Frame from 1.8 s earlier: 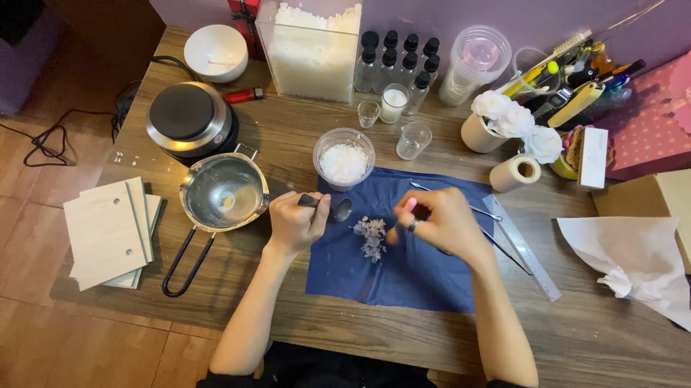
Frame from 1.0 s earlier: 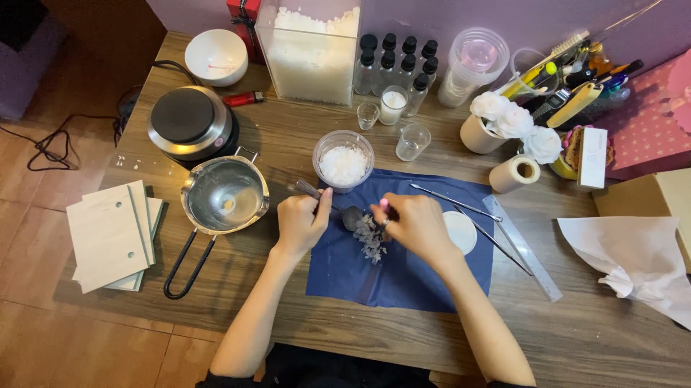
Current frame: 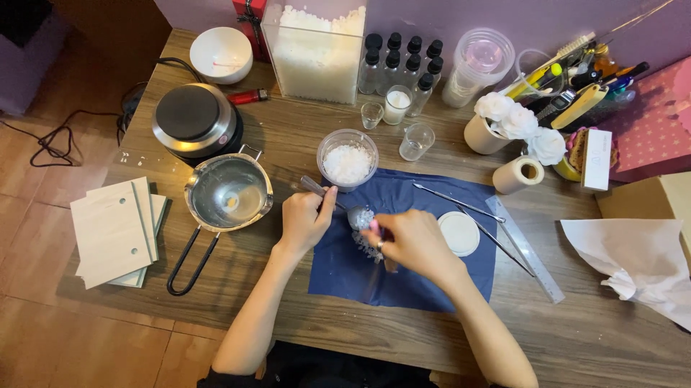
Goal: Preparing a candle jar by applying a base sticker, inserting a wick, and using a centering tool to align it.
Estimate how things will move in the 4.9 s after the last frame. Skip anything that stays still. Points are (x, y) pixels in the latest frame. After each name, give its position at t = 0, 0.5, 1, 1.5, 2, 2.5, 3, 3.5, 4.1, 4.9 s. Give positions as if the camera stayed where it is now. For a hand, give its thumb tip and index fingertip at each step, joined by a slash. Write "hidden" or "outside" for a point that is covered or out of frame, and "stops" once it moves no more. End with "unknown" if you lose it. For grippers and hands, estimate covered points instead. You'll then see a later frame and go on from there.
metal spoon with gray handle: (334, 202) (334, 200) (334, 201) (333, 200) (332, 199) (318, 186) (316, 184) (323, 190) stops
pink-handled makeup brush: (374, 231) (386, 223) (403, 255) (396, 227) (387, 217) (432, 173) (382, 175) (379, 174) (382, 180) (392, 169)
left hand: (334, 189)/(331, 213) (334, 189)/(332, 211) (336, 190)/(330, 214) (335, 190)/(332, 212) (330, 185)/(335, 213) (300, 176)/(322, 195) (322, 183)/(321, 180) (329, 196)/(326, 186) (321, 197)/(321, 186) (315, 201)/(319, 192)
right hand: (369, 235)/(384, 239) (383, 216)/(397, 228) (390, 255)/(404, 256) (381, 219)/(392, 227) (382, 210)/(388, 215) (449, 175)/(440, 170) (393, 190)/(385, 175) (386, 189)/(379, 173) (385, 189)/(378, 177) (402, 183)/(395, 169)

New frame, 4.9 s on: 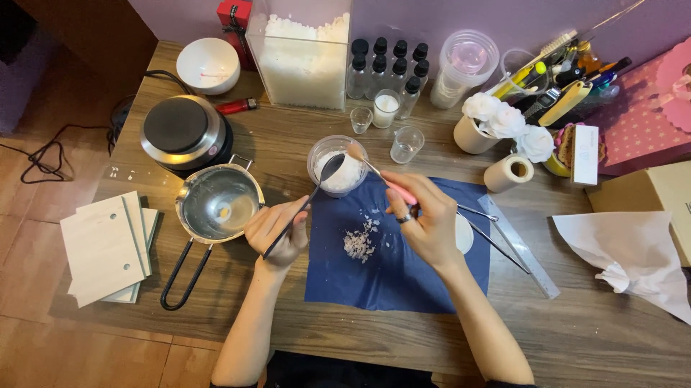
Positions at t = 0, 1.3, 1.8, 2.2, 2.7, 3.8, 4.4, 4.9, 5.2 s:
metal spoon with gray handle: (309, 200) (316, 215) (318, 211) (327, 213) stops
pink-handled makeup brush: (381, 175) (375, 219) (374, 226) (383, 225) (372, 216) (394, 223) (375, 234) (365, 243) (371, 236)
left hand: (305, 210)/(310, 200) (316, 204)/(306, 228) (320, 200)/(309, 229) (325, 200)/(315, 230) (323, 197)/(313, 226) (318, 196)/(312, 225) (323, 196)/(313, 225) stops
right hand: (392, 188)/(384, 174) (376, 221)/(374, 221) (371, 224)/(378, 232) (380, 216)/(388, 226) (364, 208)/(370, 216) (389, 218)/(398, 228) (365, 228)/(381, 240) (353, 233)/(371, 248) (355, 230)/(376, 245)

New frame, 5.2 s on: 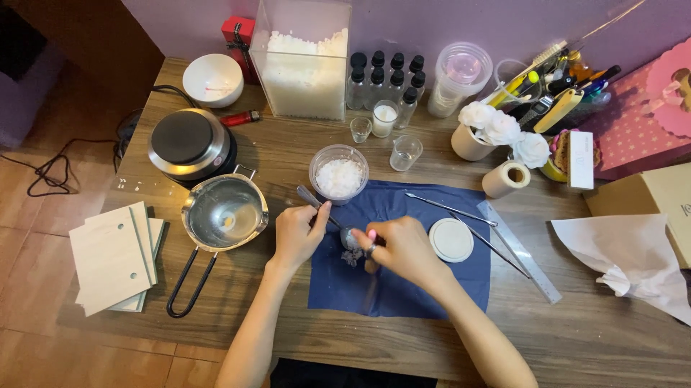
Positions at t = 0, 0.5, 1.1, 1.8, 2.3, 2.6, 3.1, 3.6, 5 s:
metal spoon with gray handle: (327, 216) (328, 217) (315, 207) (296, 189) (303, 197) (304, 196) (309, 196) (309, 194) (306, 203)
pink-handled makeup brush: (371, 241) (374, 230) (411, 205) (379, 184) (363, 185) (364, 183) (357, 187) (366, 182) (359, 189)
left hand: (325, 204)/(317, 233) (329, 205)/(325, 236) (303, 192)/(317, 221) (285, 199)/(301, 193) (300, 202)/(313, 196) (298, 200)/(310, 192) (308, 201)/(315, 191) stops
right hand: (356, 235)/(376, 250) (365, 218)/(374, 233) (423, 189)/(412, 203) (391, 197)/(381, 180) (368, 198)/(360, 183) (373, 194)/(364, 181) (362, 196)/(352, 186) (371, 191)/(361, 180) (376, 204)/(362, 199)

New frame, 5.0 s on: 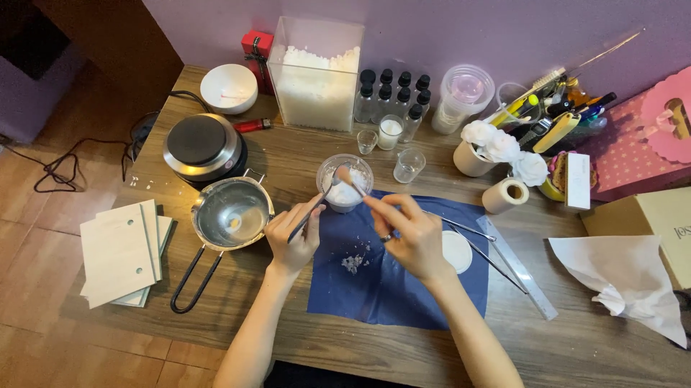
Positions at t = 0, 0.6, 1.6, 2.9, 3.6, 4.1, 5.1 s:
metal spoon with gray handle: (314, 206) (318, 202) (315, 205) (325, 225) (321, 223) (313, 223) (323, 219)
pink-handled makeup brush: (365, 195) (370, 193) (375, 190) (382, 225) (345, 251) (365, 237) (373, 236)
left hand: (317, 205)/(324, 196) (316, 205)/(324, 194) (311, 211)/(321, 199) (329, 220)/(324, 228) (323, 216)/(320, 228) (314, 210)/(304, 234) (323, 207)/(326, 220)
right hand: (380, 210)/(368, 204) (382, 200)/(372, 194) (388, 199)/(378, 193) (384, 224)/(384, 227) (348, 255)/(354, 255) (362, 238)/(364, 240) (371, 236)/(374, 239)

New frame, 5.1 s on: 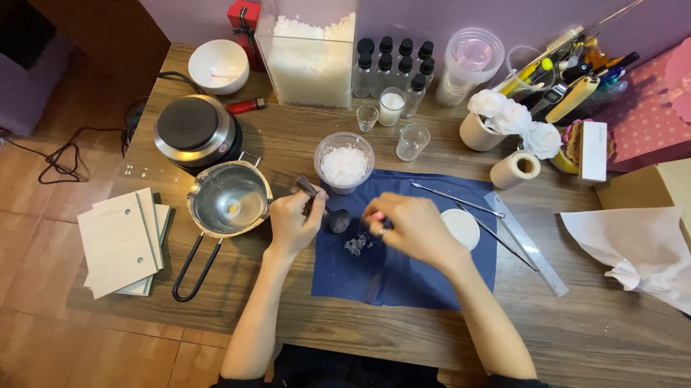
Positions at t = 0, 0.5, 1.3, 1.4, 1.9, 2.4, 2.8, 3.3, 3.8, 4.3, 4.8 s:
pink-handled makeup brush: (374, 219) (381, 225) (358, 228) (355, 229) (364, 231) (358, 240) (375, 231) (358, 228) (357, 226) (362, 229) (355, 228)
right hand: (371, 218)/(374, 221) (376, 229)/(387, 233) (354, 225)/(362, 231) (350, 227)/(354, 232) (361, 229)/(367, 232) (358, 244)/(368, 247) (376, 231)/(389, 236) (349, 229)/(355, 234) (349, 224)/(357, 231) (356, 226)/(365, 234) (347, 228)/(353, 234)

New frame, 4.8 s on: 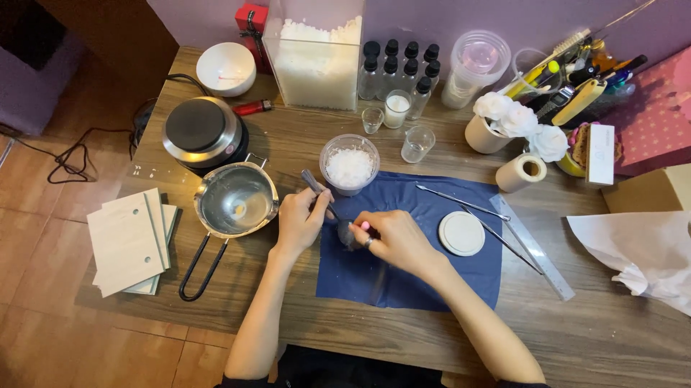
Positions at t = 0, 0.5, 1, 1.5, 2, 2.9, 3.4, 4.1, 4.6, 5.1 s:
metal spoon with gray handle: (327, 204) (317, 199) (306, 187) (317, 191) (321, 194) (306, 215) (313, 216) (329, 211) stops
pink-handled makeup brush: (361, 230) (402, 203) (369, 184) (367, 180) (379, 186) (370, 235) (371, 221) (385, 221) (370, 235) (369, 230)
left hand: (326, 192)/(333, 204) (302, 184)/(315, 191) (298, 191)/(308, 183) (314, 196)/(324, 187) (316, 203)/(326, 194) (298, 224)/(308, 220) (313, 209)/(320, 215) (330, 199)/(335, 210) (337, 202)/(342, 214) (335, 202)/(339, 213)
right hand: (353, 229)/(359, 235) (407, 196)/(402, 204) (380, 201)/(370, 184) (374, 196)/(366, 180) (385, 194)/(375, 184) (371, 232)/(377, 230) (375, 221)/(382, 221) (387, 224)/(392, 227) (364, 235)/(375, 241) (358, 227)/(367, 238)

